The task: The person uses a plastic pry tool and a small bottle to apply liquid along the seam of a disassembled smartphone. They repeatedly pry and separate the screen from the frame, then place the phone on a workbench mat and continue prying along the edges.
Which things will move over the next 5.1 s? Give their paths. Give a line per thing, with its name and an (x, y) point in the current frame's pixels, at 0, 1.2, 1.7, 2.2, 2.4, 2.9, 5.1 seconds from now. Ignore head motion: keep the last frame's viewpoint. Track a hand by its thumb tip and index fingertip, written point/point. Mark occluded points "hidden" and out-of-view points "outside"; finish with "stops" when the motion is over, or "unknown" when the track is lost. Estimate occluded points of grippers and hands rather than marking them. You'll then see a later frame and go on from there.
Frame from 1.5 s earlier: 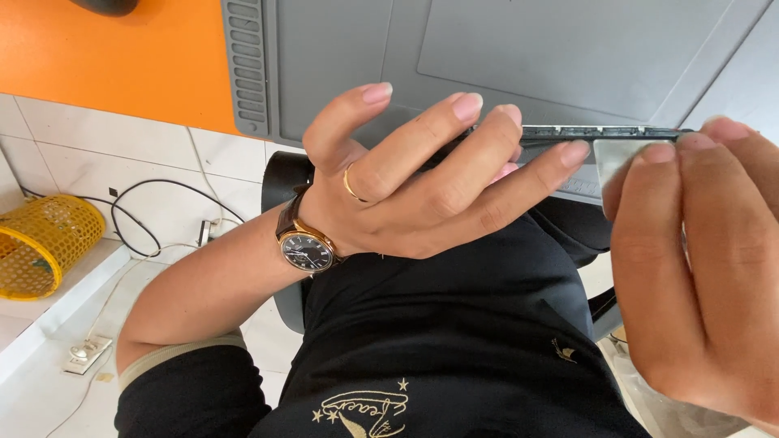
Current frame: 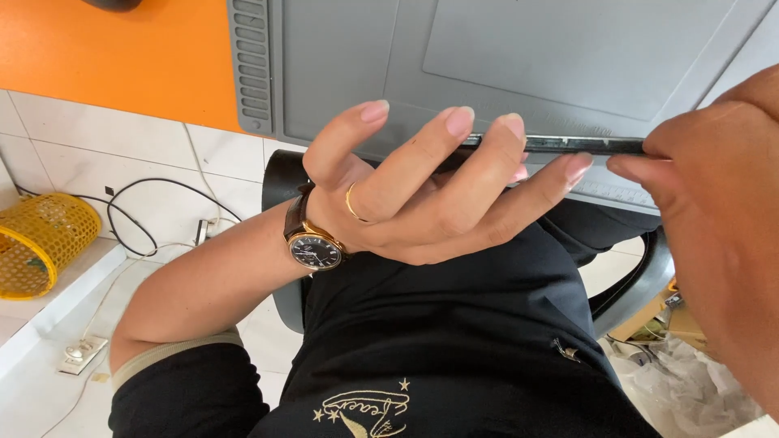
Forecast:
disassembled smartphone: (554, 145) (556, 146) (556, 152) (543, 143) (584, 147) (577, 132) (569, 72)
thin shiny square pry tool: hidden hidden hidden (660, 186) (634, 191) (629, 179) hidden
left hand: (520, 168)/(575, 161) (541, 167)/(572, 148) (538, 177)/(587, 163) (514, 155)/(572, 169) (575, 131)/(568, 130) (567, 124)/(562, 115) (549, 68)/(548, 51)
right hand: (618, 153)/(707, 204) (619, 152)/(660, 161) (642, 200)/(646, 193) (644, 156)/(675, 122) (653, 176)/(658, 156) (630, 175)/(668, 152) unknown

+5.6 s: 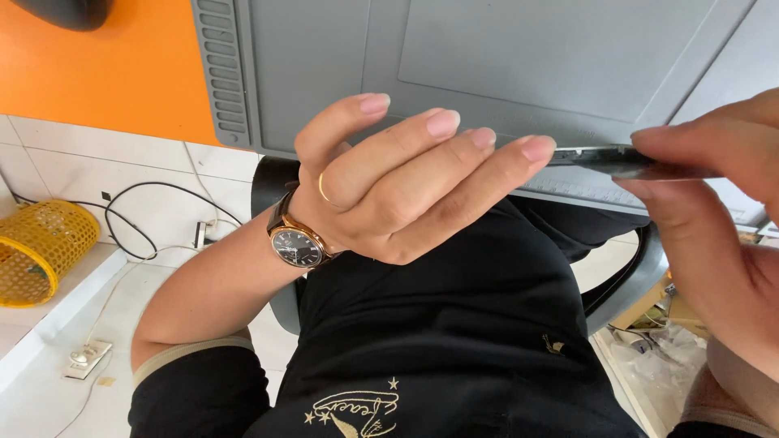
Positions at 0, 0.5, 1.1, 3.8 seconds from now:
disassembled smartphone: (557, 157) (529, 176) (516, 174) hidden
thin shiny square pry tool: hidden (643, 219) (616, 249) hidden
left hand: (544, 148)/(534, 147) (522, 215)/(549, 209) (533, 195)/(537, 195) (196, 34)/(10, 23)

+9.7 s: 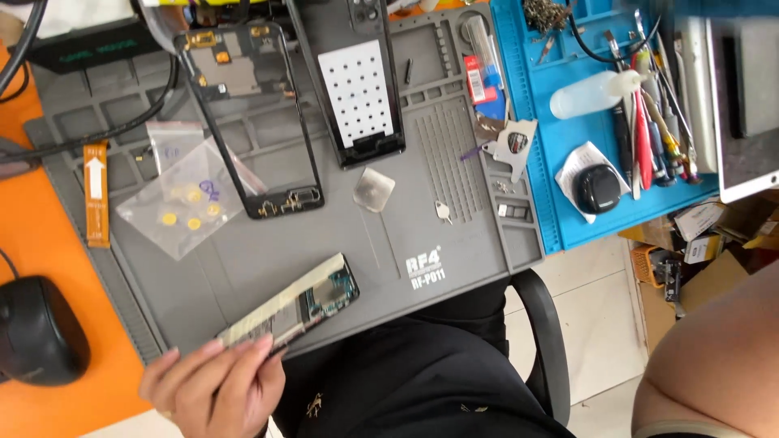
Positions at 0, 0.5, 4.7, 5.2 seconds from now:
disassembled smartphone: (290, 309) (289, 346) (289, 332) (267, 333)
plastic card with blue cartoon print: hidden (535, 214) (316, 262) (316, 262)
left hand: (274, 353)/(267, 346) (278, 363)/(269, 351) (288, 336)/(267, 327) (280, 358)/(249, 306)

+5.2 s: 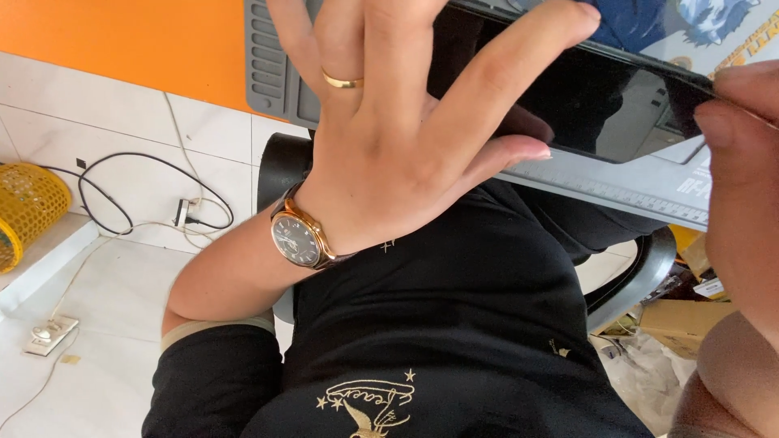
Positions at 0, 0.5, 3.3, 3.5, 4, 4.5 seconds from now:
disassembled smartphone: (572, 95) (564, 95) (503, 127) (496, 124) (507, 124) (519, 159)
thin shiny square pry tool: hidden (704, 92) hidden (568, 174) (615, 153) (610, 197)
left hand: (572, 155)/(564, 16) (583, 136)/(559, 20) (478, 128)/(509, 140) (478, 125)/(511, 132) (489, 124)/(516, 141) (510, 175)/(533, 189)

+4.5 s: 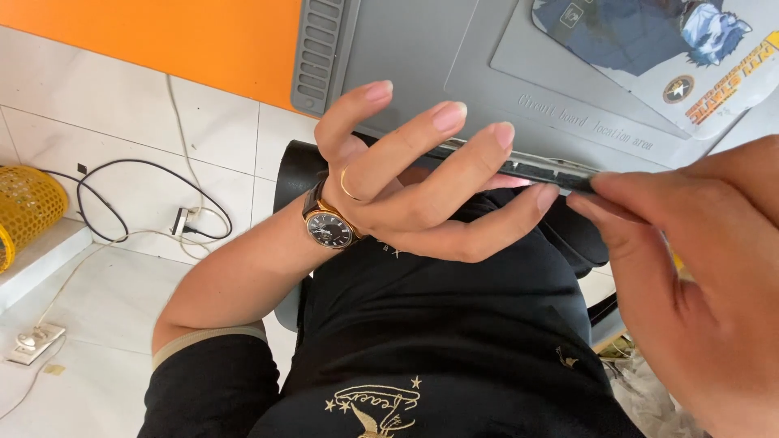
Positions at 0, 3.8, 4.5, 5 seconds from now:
disassembled smartphone: (529, 169) (561, 140) (552, 138) (567, 158)
thin shiny square pry tool: (609, 204) (648, 160) (635, 149) (634, 170)
left hand: (522, 182)/(544, 193) (529, 160)/(559, 84) (530, 175)/(560, 86) (549, 142)/(552, 135)
right hand: (586, 192)/(595, 194) (667, 154)/(657, 146) (649, 130)/(653, 122) unknown

